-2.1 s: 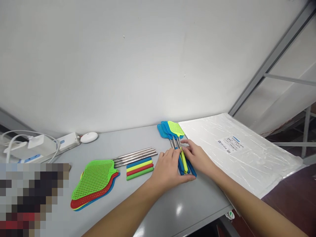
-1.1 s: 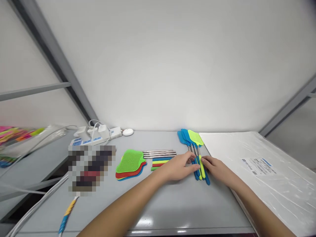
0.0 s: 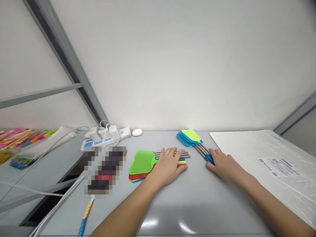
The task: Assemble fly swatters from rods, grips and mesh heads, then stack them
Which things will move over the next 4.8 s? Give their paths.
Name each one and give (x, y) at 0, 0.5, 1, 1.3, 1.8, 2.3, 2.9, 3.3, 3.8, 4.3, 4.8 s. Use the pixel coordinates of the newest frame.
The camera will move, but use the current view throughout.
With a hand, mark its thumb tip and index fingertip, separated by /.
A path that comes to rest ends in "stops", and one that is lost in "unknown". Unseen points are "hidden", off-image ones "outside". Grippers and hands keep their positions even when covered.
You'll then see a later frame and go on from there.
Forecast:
green handle grip: (181, 167) (181, 167) (182, 171) (195, 184) (186, 153) (203, 164) (200, 163) (200, 164) (200, 170) (199, 168) (199, 166)
telescopic metal rod: hidden hidden hidden (170, 144) (204, 146) (222, 136) (212, 143) (210, 150) (219, 153) (208, 155) (203, 152)
left hand: (187, 166)/(185, 151) (184, 169)/(179, 160) (183, 176)/(179, 176) (195, 192)/(192, 187) (189, 144)/(188, 152) (208, 163)/(206, 171) (204, 165)/(202, 170) (204, 165)/(203, 171) (209, 170)/(207, 173) (180, 149)/(184, 150) (186, 156)/(189, 150)
right hand: (209, 160)/(209, 154) (197, 154)/(199, 147) (171, 149)/(171, 151) (175, 145)/(173, 146) (198, 145)/(198, 145) (215, 138)/(215, 138) (206, 145)/(207, 146) (212, 134)/(201, 139) (215, 139)/(206, 153) (200, 144)/(200, 158) (194, 144)/(199, 158)

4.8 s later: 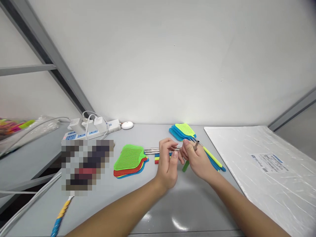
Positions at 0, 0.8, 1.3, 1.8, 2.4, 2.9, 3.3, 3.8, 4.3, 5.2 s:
green handle grip: (186, 165) (189, 155) (176, 149) (175, 148) (173, 164) (171, 166) (175, 166) (174, 167) (173, 168) (177, 162)
telescopic metal rod: (194, 149) (174, 137) (163, 131) (162, 132) (155, 157) (154, 162) (154, 161) (153, 162) (152, 164) (158, 157)
green mesh swatter head: (130, 157) (130, 157) (130, 157) (130, 157) (133, 161) (135, 160) (128, 160) (128, 161) (128, 162) (137, 155)
left hand: (175, 153)/(178, 146) (193, 136)/(196, 146) (161, 121)/(167, 130) (159, 125)/(167, 131) (136, 138)/(137, 142) (142, 139)/(139, 147) (132, 131)/(128, 145) (133, 132)/(125, 145) (134, 132)/(127, 145) (140, 136)/(137, 146)
right hand: (184, 140)/(188, 156) (180, 151)/(180, 155) (178, 157)/(179, 165) (177, 155)/(176, 161) (169, 167)/(169, 165) (169, 168)/(167, 168) (172, 169)/(167, 166) (172, 170)/(165, 165) (170, 170)/(164, 167) (174, 165)/(170, 163)

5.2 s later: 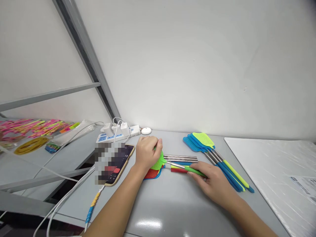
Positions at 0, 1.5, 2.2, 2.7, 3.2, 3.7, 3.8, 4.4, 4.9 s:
green handle grip: (196, 172) (210, 163) (201, 166) (213, 188) (221, 198) (213, 188) hidden hidden hidden
telescopic metal rod: (176, 165) (193, 157) (190, 156) (196, 163) (203, 169) (199, 164) (195, 158) stops
green mesh swatter head: (156, 160) (168, 148) (167, 133) (179, 134) (187, 138) (184, 134) (178, 132) (178, 142) (175, 139)
left hand: (160, 142)/(157, 151) (174, 151)/(176, 146) (175, 139)/(179, 138) (188, 144)/(193, 148) (198, 154)/(204, 159) (199, 151)/(200, 163) (194, 148)/(197, 153) (191, 148)/(197, 147) (196, 150)/(205, 152)
right hand: (193, 175)/(188, 172) (208, 164)/(205, 161) (198, 165)/(193, 163) (199, 164)/(198, 176) (199, 160)/(199, 167) (197, 159)/(198, 171) (195, 160)/(199, 172) (200, 163)/(195, 166) (199, 161)/(196, 165)

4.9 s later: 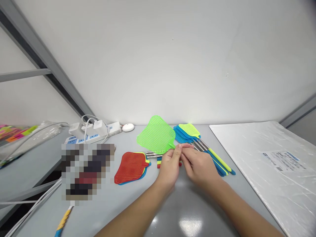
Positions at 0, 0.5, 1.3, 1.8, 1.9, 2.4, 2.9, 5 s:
green handle grip: hidden hidden hidden outside outside outside (310, 189) hidden
telescopic metal rod: (181, 151) (179, 150) (159, 172) (171, 195) (174, 186) (148, 199) (167, 165) (223, 163)
green mesh swatter head: (157, 136) (155, 131) (85, 160) outside outside hidden (13, 168) (121, 159)
left hand: (180, 145)/(190, 145) (175, 141)/(186, 146) (175, 177)/(189, 180) (106, 189)/(124, 184) (123, 184)/(140, 176) (96, 199)/(112, 195) (171, 161)/(182, 161) (138, 158)/(144, 152)
right hand: (184, 156)/(181, 160) (180, 154)/(179, 158) (193, 185)/(196, 187) (247, 207)/(251, 209) (249, 197)/(251, 197) (231, 195)/(243, 192) (236, 178)/(251, 181) unknown

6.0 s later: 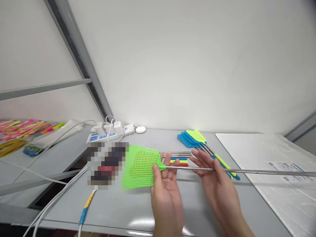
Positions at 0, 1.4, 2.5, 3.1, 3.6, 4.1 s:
green handle grip: hidden (242, 192) (209, 180) (225, 176) (230, 158) hidden
telescopic metal rod: (242, 171) (188, 175) (190, 167) (215, 166) (214, 146) hidden
green mesh swatter head: (142, 167) (132, 157) (161, 148) (203, 133) (208, 132) (208, 136)
left hand: (155, 165)/(158, 156) (138, 156)/(143, 148) (164, 153)/(168, 148) (198, 154)/(201, 149) (189, 171)/(192, 165) (183, 178)/(187, 168)
right hand: (217, 159)/(201, 153) (235, 175)/(223, 184) (208, 184)/(205, 192) (212, 177)/(206, 176) (218, 151)/(218, 155) (208, 162)/(214, 154)

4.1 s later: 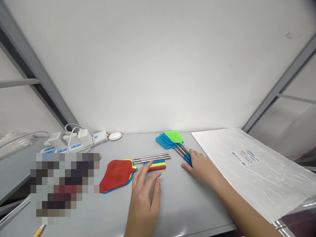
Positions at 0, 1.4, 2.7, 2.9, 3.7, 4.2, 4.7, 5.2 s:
red handle grip: (157, 169) (150, 174) (138, 183) (141, 182) (143, 187) (144, 182) (141, 202) (146, 214)
telescopic metal rod: hidden (147, 159) (155, 151) (154, 150) (155, 150) (148, 169) (154, 166) (157, 169)
left hand: (158, 183)/(162, 173) (153, 185)/(155, 174) (148, 184)/(145, 168) (150, 183)/(144, 166) (154, 183)/(149, 167) (153, 182)/(149, 166) (135, 186)/(129, 171) (133, 188)/(129, 176)
right hand: (184, 161)/(190, 153) (148, 155)/(147, 155) (148, 147)/(148, 146) (145, 147)/(144, 148) (147, 145)/(145, 147) (141, 156)/(145, 166) (141, 161)/(152, 174) (144, 160)/(149, 173)

